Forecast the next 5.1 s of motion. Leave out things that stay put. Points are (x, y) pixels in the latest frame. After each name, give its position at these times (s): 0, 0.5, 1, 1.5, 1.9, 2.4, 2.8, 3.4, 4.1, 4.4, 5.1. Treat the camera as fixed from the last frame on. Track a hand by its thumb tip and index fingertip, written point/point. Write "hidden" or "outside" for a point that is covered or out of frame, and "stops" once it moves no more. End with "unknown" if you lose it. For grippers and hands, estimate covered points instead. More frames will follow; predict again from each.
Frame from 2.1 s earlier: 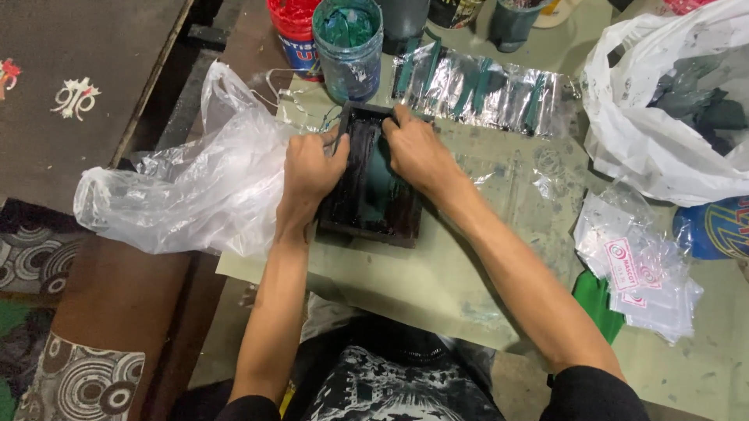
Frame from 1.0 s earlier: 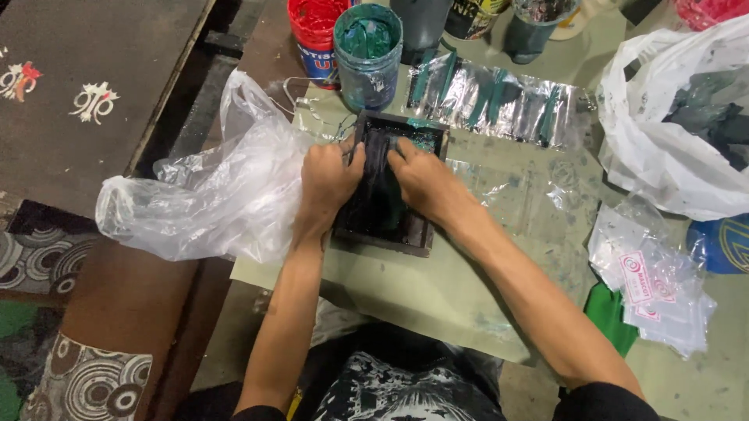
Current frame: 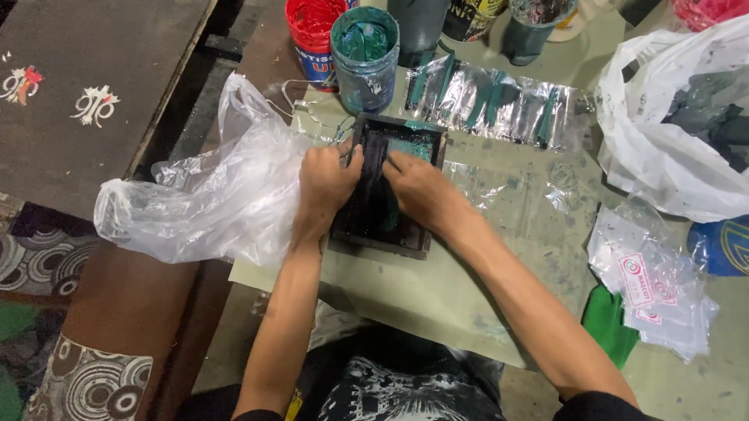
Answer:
wooden screen printing frame: (387, 186) (388, 187) (384, 178) (343, 138) (420, 158) (424, 179) (422, 181) (418, 184) stops
small ink-covered squeegee: (396, 161) (461, 153) (487, 140) (496, 137) (542, 126) (501, 139) (497, 140) (493, 142) (492, 136) (447, 122) (427, 184)
left hand: (356, 150)/(346, 152) (365, 150)/(352, 150) (349, 151)/(341, 145) (302, 119)/(300, 104) (373, 135)/(367, 120) (385, 147)/(377, 139) (386, 152)/(373, 144) (384, 157)/(372, 160) (386, 156)/(375, 150) (388, 154)/(377, 152) (383, 153)/(368, 165)
right hand: (395, 176)/(385, 172) (436, 150)/(443, 141) (485, 133)/(479, 131) (497, 133)/(499, 123) (556, 126)/(551, 117) (512, 134)/(505, 132) (505, 136)/(495, 134) (496, 140)/(487, 138) (482, 141)/(479, 133) (440, 147)/(436, 139) (424, 198)/(413, 190)

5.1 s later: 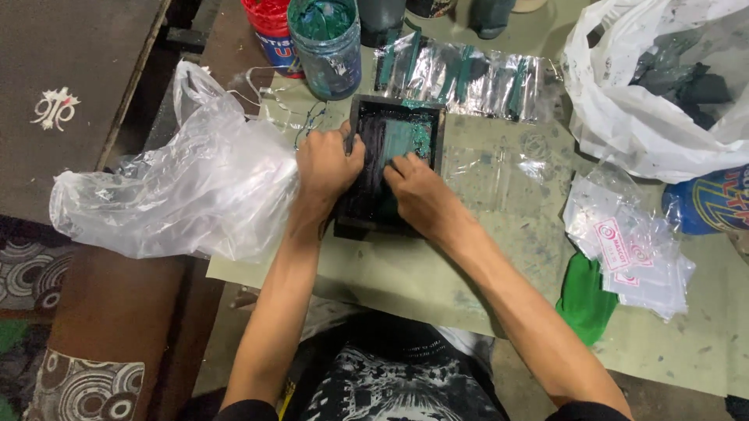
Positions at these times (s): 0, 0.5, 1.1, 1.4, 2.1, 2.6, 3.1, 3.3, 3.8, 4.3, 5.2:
wooden screen printing frame: (390, 167) (387, 168) (388, 166) (387, 168) (388, 168) (389, 167) (389, 168) (391, 168) (387, 159) (353, 138) (382, 164)
small ink-covered squeegee: (400, 166) (405, 108) (394, 186) (412, 113) (401, 171) (413, 151) (405, 152) (435, 131) (482, 120) (486, 114) (472, 122)
left hand: (353, 137)/(340, 151) (351, 138)/(340, 153) (350, 141)/(345, 140) (350, 142)/(342, 141) (352, 138)/(340, 151) (352, 140)/(342, 150) (353, 140)/(341, 156) (353, 141)/(344, 153) (345, 133)/(341, 125) (317, 123)/(320, 111) (343, 132)/(344, 122)
right hand: (398, 180)/(386, 173) (398, 126)/(391, 121) (399, 202)/(384, 198) (405, 130)/(403, 130) (397, 188)/(388, 179) (410, 163)/(404, 154) (407, 170)/(398, 164) (423, 136)/(428, 121) (483, 113)/(480, 115) (486, 108)/(480, 109) (477, 127)/(470, 116)

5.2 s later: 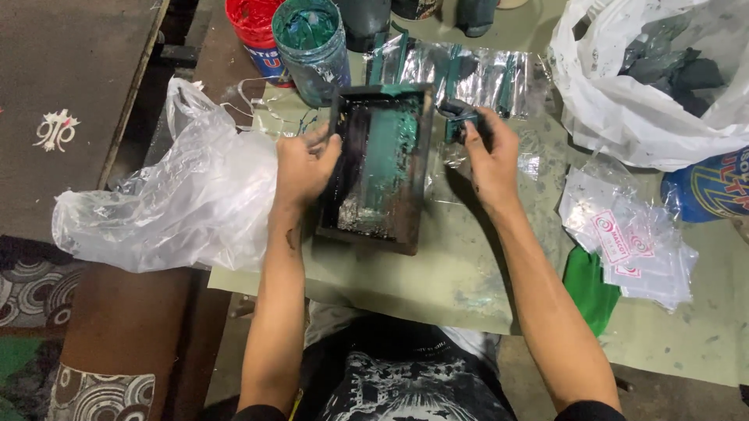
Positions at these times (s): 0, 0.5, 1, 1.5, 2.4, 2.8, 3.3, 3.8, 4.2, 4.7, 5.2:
wooden screen printing frame: (376, 167) (381, 174) (379, 178) (379, 177) (379, 176) (380, 175) (378, 176) (364, 157) (335, 138) (432, 140) (436, 167)
small ink-covered squeegee: (461, 120) (451, 133) (446, 136) (403, 145) (388, 170) (383, 177) (459, 113) (459, 113) (474, 103) (567, 83) (517, 99)
left hand: (336, 137)/(336, 127) (345, 147)/(338, 155) (346, 151)/(338, 152) (345, 149)/(336, 147) (346, 148)/(337, 149) (347, 148)/(335, 153) (343, 149)/(336, 142) (320, 134)/(319, 122) (303, 127)/(303, 111) (385, 110)/(394, 101) (396, 138)/(387, 135)
right hand: (467, 125)/(459, 115) (448, 133)/(441, 130) (442, 139)/(436, 139) (395, 153)/(394, 145) (383, 177)/(381, 179) (389, 192)/(369, 185) (450, 105)/(449, 105) (456, 105)/(452, 104) (468, 95)/(463, 98) (577, 79)/(567, 70) (519, 90)/(516, 88)

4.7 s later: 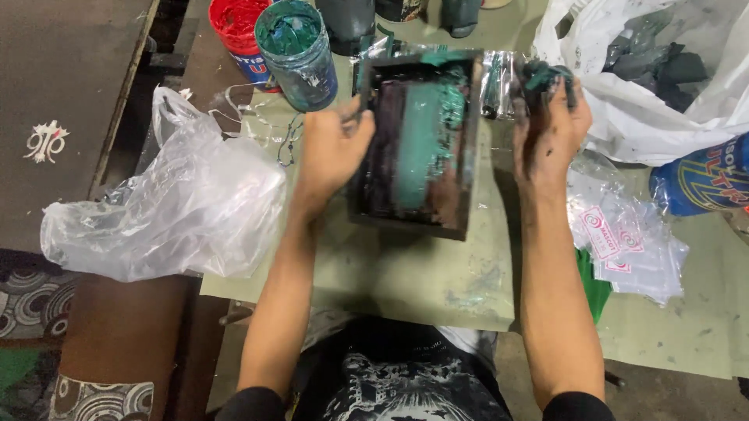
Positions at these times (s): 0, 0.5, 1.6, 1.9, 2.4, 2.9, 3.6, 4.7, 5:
wooden screen printing frame: (415, 143) (422, 168) (416, 175) stops
small ink-covered squeegee: (545, 82) (498, 99) (481, 110) (478, 113) (441, 115) (434, 127) (430, 127) (430, 157) (441, 180)
left hand: (367, 114)/(376, 105) (381, 141)/(373, 138) (379, 150)/(367, 162) (381, 151)/(367, 161) (380, 152)/(366, 163) (381, 153)/(367, 154) (380, 154)/(367, 144) stops
right hand: (555, 77)/(546, 69) (499, 90)/(497, 88) (476, 107)/(469, 104) (474, 112)/(467, 107) (427, 130)/(424, 125) (433, 147)/(422, 146) (427, 142)/(421, 142) (429, 167)/(421, 169) (434, 193)/(425, 190)

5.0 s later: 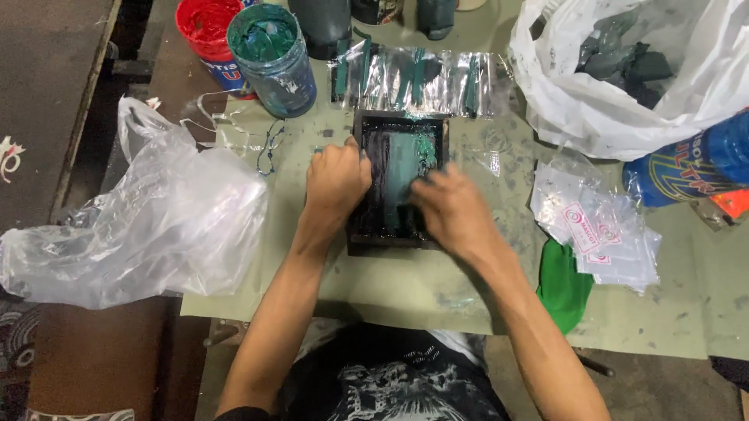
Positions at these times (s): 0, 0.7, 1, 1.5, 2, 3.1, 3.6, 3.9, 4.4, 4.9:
wooden screen printing frame: (399, 180) (400, 180) (399, 180) (398, 180) (400, 180) (401, 181) (401, 180) (414, 173) (512, 122) (512, 122)
small ink-covered squeegee: (426, 184) (420, 122) (414, 134) (414, 203) (441, 133) (443, 174) (441, 169) (457, 162) (562, 125) (561, 126)
clear plastic sheet with green stripes: hidden hidden hidden hidden hidden (341, 175) (341, 175) (341, 175) (382, 175) (382, 174)
left hand: (361, 157)/(350, 147) (362, 158)/(350, 151) (359, 156)/(349, 148) (363, 158)/(349, 146) (375, 158)/(349, 148) (331, 158)/(312, 119) (333, 162)/(315, 121) (331, 162)/(314, 120) (329, 159)/(310, 115) (302, 141)/(297, 109)
right hand: (420, 196)/(410, 194) (409, 141)/(405, 130) (412, 150)/(407, 151) (417, 216)/(402, 219) (426, 141)/(440, 122) (433, 199)/(452, 175) (434, 191)/(447, 183) (458, 175)/(465, 170) (564, 140)/(566, 151) (566, 143)/(581, 157)

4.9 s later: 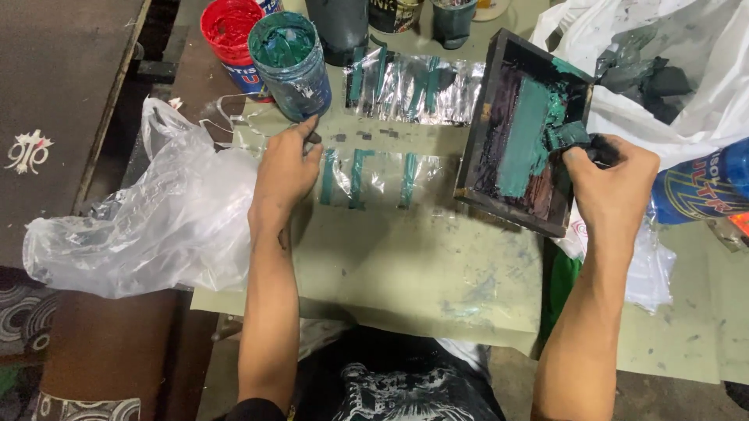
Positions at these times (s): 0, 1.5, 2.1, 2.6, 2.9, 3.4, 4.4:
wooden screen printing frame: (524, 133) (461, 187) (454, 190) stops
small ink-covered squeegee: (573, 139) (504, 180) (495, 182) (492, 184) (494, 183) (500, 178) (500, 170)
clear plastic sheet with green stripes: (392, 180) (372, 176) (371, 176) (369, 176) (368, 179) (368, 177) (385, 180)
left hand: (315, 145)/(312, 113) (307, 144)/(287, 122) (307, 147)/(290, 127) (305, 148)/(290, 129) (305, 149)/(293, 132) (304, 143)/(292, 130) (399, 149)/(401, 139)
right hand: (578, 156)/(593, 171) (506, 193)/(512, 196) (499, 194)/(504, 187) (494, 197)/(500, 187) (494, 195)/(504, 185) (493, 183)/(504, 166) (510, 167)/(508, 155)

